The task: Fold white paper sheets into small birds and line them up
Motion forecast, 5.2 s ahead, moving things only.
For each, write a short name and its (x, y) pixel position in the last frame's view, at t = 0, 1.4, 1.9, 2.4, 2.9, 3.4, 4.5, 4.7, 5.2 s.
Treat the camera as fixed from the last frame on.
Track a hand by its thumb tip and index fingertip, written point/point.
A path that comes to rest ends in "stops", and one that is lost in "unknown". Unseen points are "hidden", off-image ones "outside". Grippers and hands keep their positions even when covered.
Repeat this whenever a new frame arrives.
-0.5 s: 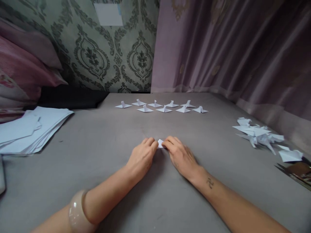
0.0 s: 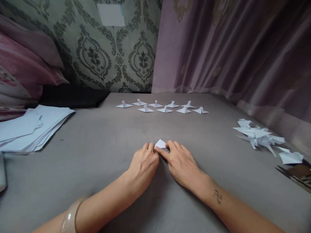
small white folded paper sheet: (160, 144) (163, 149) (161, 151) (162, 151) (164, 152) (157, 142) (161, 145) stops
left hand: (151, 162)/(154, 163) (152, 152)/(160, 149) (162, 158)/(161, 148) (161, 158)/(160, 148) (159, 149)/(163, 150) (157, 137)/(154, 135) (164, 142)/(163, 138) (164, 142)/(164, 137) (164, 142)/(165, 137)
right hand: (170, 156)/(157, 148) (175, 151)/(165, 150) (173, 150)/(168, 154) (170, 148)/(166, 149) (170, 146)/(167, 151) (168, 148)/(167, 141) (168, 144)/(163, 147) (166, 148)/(161, 144) (165, 151)/(160, 143)

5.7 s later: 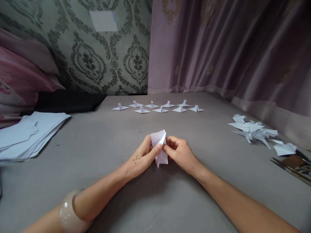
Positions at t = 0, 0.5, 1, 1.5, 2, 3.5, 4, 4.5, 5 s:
left hand: (163, 146)/(162, 138) (159, 142)/(149, 136) (156, 138)/(155, 140) (147, 144)/(146, 133) (163, 159)/(160, 153) (160, 149)/(158, 150) (158, 149)/(158, 150) (156, 153)/(155, 148) (153, 149)/(159, 152)
right hand: (161, 147)/(160, 146) (164, 143)/(167, 146) (164, 140)/(166, 143) (168, 143)/(166, 139) (171, 145)/(162, 145) (175, 151)/(176, 155) (178, 158)/(168, 157) (170, 162)/(163, 157) (170, 163)/(163, 154)

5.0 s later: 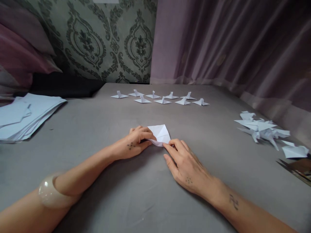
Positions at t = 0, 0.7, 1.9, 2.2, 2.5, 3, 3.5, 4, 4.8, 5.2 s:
left hand: (151, 141)/(157, 144) (159, 143)/(163, 142) (154, 150)/(175, 147) (155, 146)/(168, 145) (156, 141)/(163, 138) (157, 143)/(160, 146) (163, 149)/(159, 150) (163, 142)/(159, 145) (157, 145)/(153, 146) (152, 139)/(163, 140)
right hand: (168, 156)/(161, 147) (168, 157)/(161, 152) (182, 145)/(175, 145) (172, 143)/(172, 143) (169, 143)/(170, 141) (175, 143)/(169, 144) (174, 145)/(171, 146) (175, 143)/(175, 147) (182, 154)/(172, 152) (175, 153)/(169, 148)

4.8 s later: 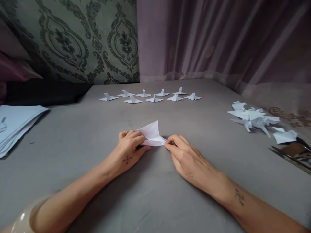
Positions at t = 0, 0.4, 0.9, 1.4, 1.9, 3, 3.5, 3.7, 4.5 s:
small white folded paper sheet: (152, 135) (153, 133) (157, 132) (158, 134) (158, 133) (158, 134) (153, 133) (153, 133) (153, 139)
left hand: (150, 146)/(146, 148) (143, 141)/(155, 141) (156, 144)/(160, 142) (157, 148)/(163, 147) (156, 149)/(167, 146) (147, 150)/(153, 152) (140, 141)/(143, 138) (140, 137)/(143, 125) (147, 150)/(156, 153)
right hand: (176, 153)/(166, 152) (168, 154)/(162, 148) (167, 155)/(165, 155) (171, 140)/(170, 140) (171, 142)/(170, 142) (169, 152)/(166, 150) (163, 142)/(167, 129) (159, 147)/(159, 136) (171, 144)/(162, 141)

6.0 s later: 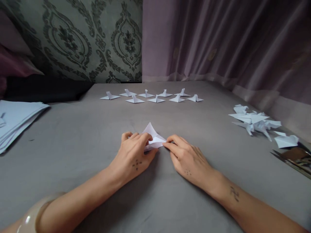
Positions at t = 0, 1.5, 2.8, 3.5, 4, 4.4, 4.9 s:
left hand: (152, 147)/(151, 144) (153, 148)/(159, 148) (154, 150)/(166, 145) (146, 139)/(154, 122) (147, 141)/(152, 142) (158, 149)/(153, 150) (156, 143)/(153, 148)
right hand: (174, 150)/(163, 147) (178, 155)/(161, 152) (177, 138)/(173, 135) (173, 138)/(166, 137) (174, 142)/(168, 133) (169, 147)/(164, 147) (168, 143)/(167, 147)

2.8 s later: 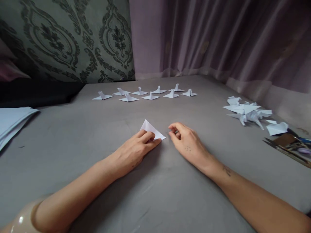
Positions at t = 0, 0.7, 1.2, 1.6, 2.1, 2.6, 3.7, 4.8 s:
left hand: (149, 147)/(162, 141) (141, 137)/(148, 119) (142, 138)/(147, 139) (153, 145)/(148, 147) (151, 140)/(149, 145) (146, 144)/(145, 143) (146, 140)/(143, 138) (148, 150)/(159, 143)
right hand: (172, 133)/(168, 130) (167, 133)/(161, 133) (169, 137)/(163, 129) (164, 142)/(160, 143) (164, 139)/(163, 143) (168, 147)/(156, 147) (164, 152)/(154, 146) (172, 138)/(167, 140)

